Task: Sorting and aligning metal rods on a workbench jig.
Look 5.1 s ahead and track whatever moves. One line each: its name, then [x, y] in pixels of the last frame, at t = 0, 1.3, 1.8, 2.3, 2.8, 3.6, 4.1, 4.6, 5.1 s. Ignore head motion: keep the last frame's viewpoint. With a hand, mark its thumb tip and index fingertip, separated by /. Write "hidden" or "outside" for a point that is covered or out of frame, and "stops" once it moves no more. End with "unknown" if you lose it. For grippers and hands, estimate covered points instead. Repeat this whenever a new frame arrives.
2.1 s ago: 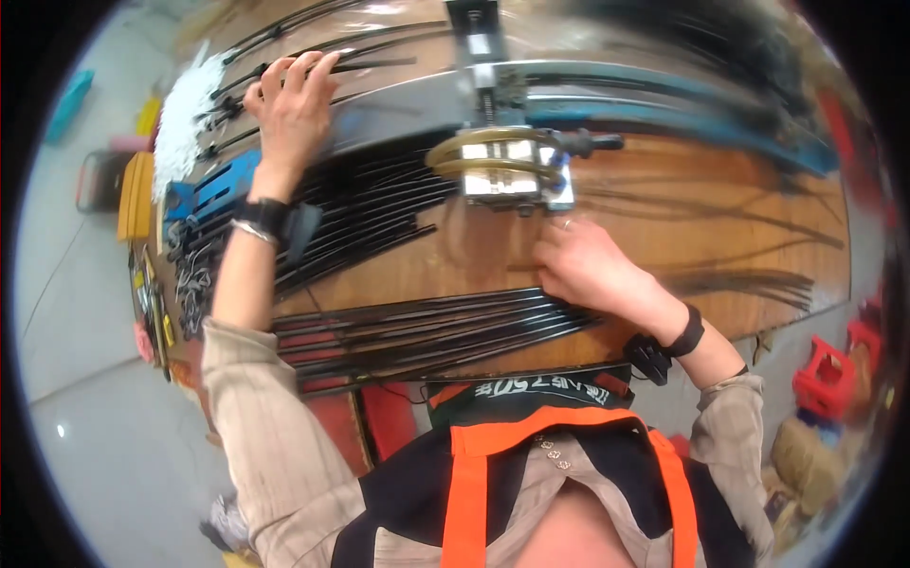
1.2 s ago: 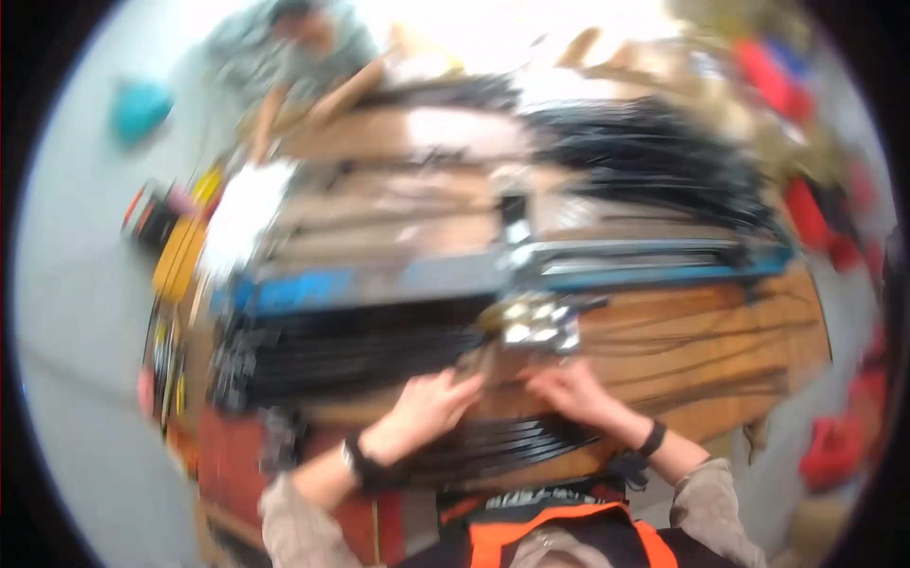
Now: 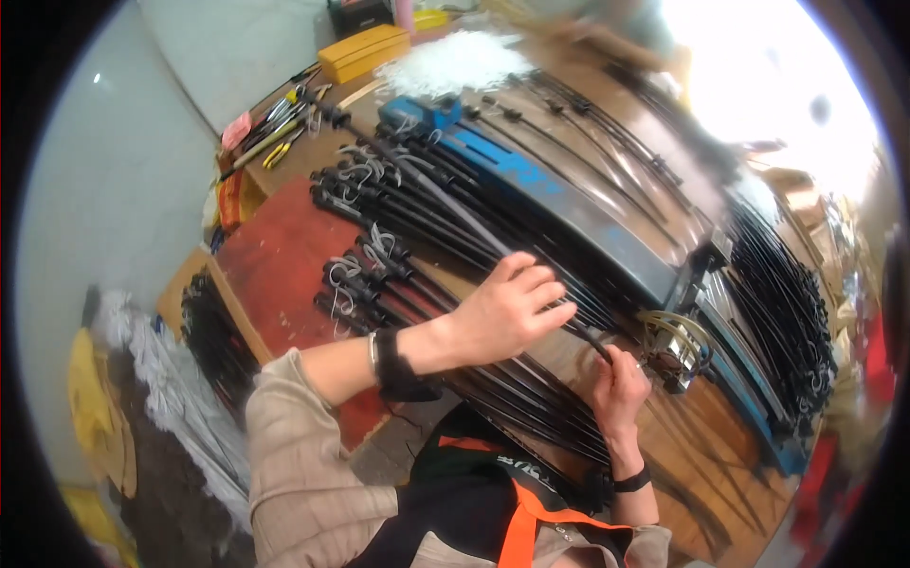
black metal rod with handle: [462, 220] [675, 271] [651, 272] [646, 273] [621, 189] [545, 163] [597, 211] [591, 214] [582, 210]
long thin coil spring: [675, 419] [751, 402] [732, 412] [736, 418] [734, 356] [708, 205] hidden hidden hidden
left hand: [552, 329]/[576, 312] [680, 298]/[712, 308] [658, 294]/[689, 297] [653, 300]/[683, 309] [649, 211]/[676, 202] [566, 179]/[574, 163] [653, 262]/[650, 253] [668, 269]/[653, 262] [652, 262]/[639, 256]
right hand: [604, 364]/[603, 352] [730, 397]/[743, 386] [710, 389]/[712, 385] [718, 402]/[730, 391] [735, 392]/[743, 385] [666, 265]/[669, 261] [772, 400]/[775, 399] [770, 397]/[773, 398] [721, 406]/[730, 392]

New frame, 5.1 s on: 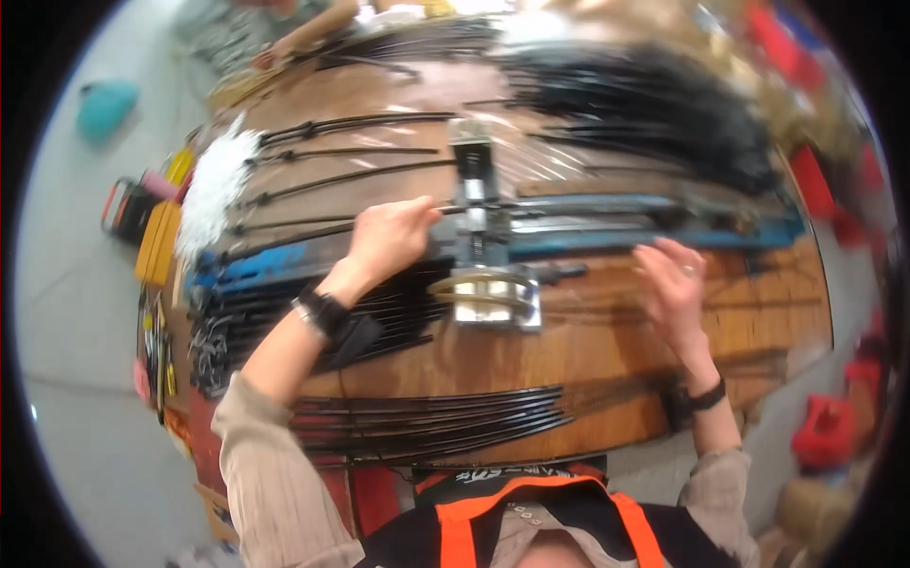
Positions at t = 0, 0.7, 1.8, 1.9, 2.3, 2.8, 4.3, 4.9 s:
black metal rod with handle: [348, 227] [359, 232] [340, 183] [340, 183] [340, 183] [340, 183] hidden hidden
black metal rod with handle: hidden hidden [319, 366] [319, 366] [304, 357] [383, 392] [489, 225] [446, 244]
long thin coil spring: hidden hidden [677, 329] [674, 334] [650, 335] [694, 358] [675, 278] [683, 289]
left hand: [438, 211]/[425, 215] [429, 214]/[423, 218] [362, 320]/[355, 314] [374, 332]/[367, 325] [403, 343]/[404, 333] [472, 389]/[469, 379] [465, 227]/[504, 209] [422, 248]/[463, 222]
right hand: [650, 268]/[647, 249] [575, 282]/[572, 265] [576, 363]/[580, 355] [560, 354]/[560, 343] [534, 348]/[529, 337] [530, 375]/[521, 350] [627, 284]/[631, 252] [621, 284]/[632, 259]

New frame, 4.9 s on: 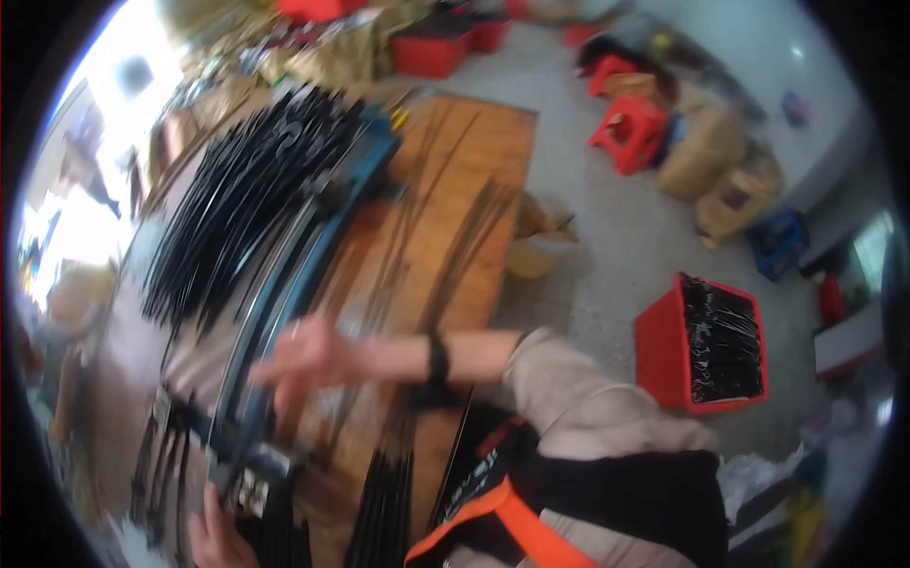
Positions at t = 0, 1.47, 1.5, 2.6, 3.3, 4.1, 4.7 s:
black metal rod with handle: [213, 504] outside outside [216, 515] [210, 502] [168, 481] [142, 464]
black metal rod with handle: hidden hidden hidden hidden hidden outside [317, 564]
long thin coil spring: [277, 369] [210, 373] [224, 359] hidden hidden hidden hidden
left hand: [218, 515]/[205, 484] outside [214, 562]/[204, 553] [212, 469]/[214, 477] [209, 465]/[208, 471] [322, 560]/[315, 562] [332, 541]/[322, 536]
right hand: [274, 405]/[258, 386] [241, 334]/[239, 336] [256, 301]/[253, 301] [288, 326]/[259, 322] [288, 402]/[274, 397] [328, 449]/[316, 452] [341, 476]/[329, 468]

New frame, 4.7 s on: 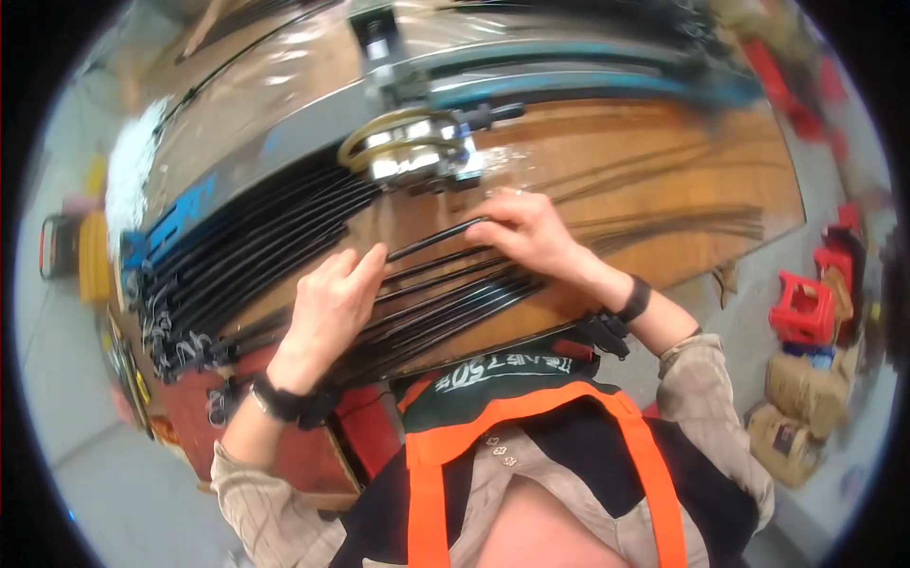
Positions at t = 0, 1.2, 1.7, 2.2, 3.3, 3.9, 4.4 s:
black metal rod with handle: [334, 280] [462, 107] [355, 135] [175, 132] [168, 211] [263, 140] [248, 146]
long thin coil spring: [626, 182] [707, 137] [648, 123] outside [310, 28] hidden hidden
left hand: [380, 274]/[379, 260] [387, 125]/[433, 88] [334, 148]/[364, 113] [167, 155]/[163, 123] [176, 213]/[170, 193] [342, 99]/[332, 105] [339, 100]/[328, 110]
right hand: [469, 233]/[466, 215] [570, 123]/[590, 77] [531, 136]/[525, 92] [467, 56]/[461, 53] [419, 46]/[409, 46] [645, 57]/[647, 55] [611, 84]/[598, 57]

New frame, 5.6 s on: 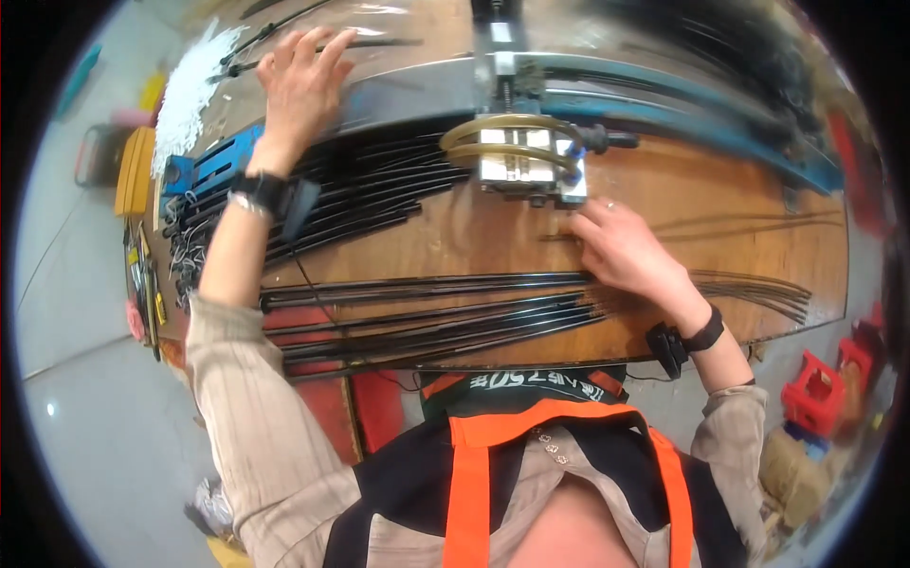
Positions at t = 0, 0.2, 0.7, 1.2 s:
black metal rod with handle: [313, 50] [331, 17] stops
black metal rod with handle: [299, 248] [299, 248] [308, 253] [406, 263]
left hand: [350, 65]/[340, 57] [364, 222]/[350, 209] [399, 235]/[392, 226] [461, 260]/[460, 246]
right hand: [589, 248]/[577, 233] [580, 237]/[566, 227] [567, 237]/[566, 229] [543, 255]/[548, 239]

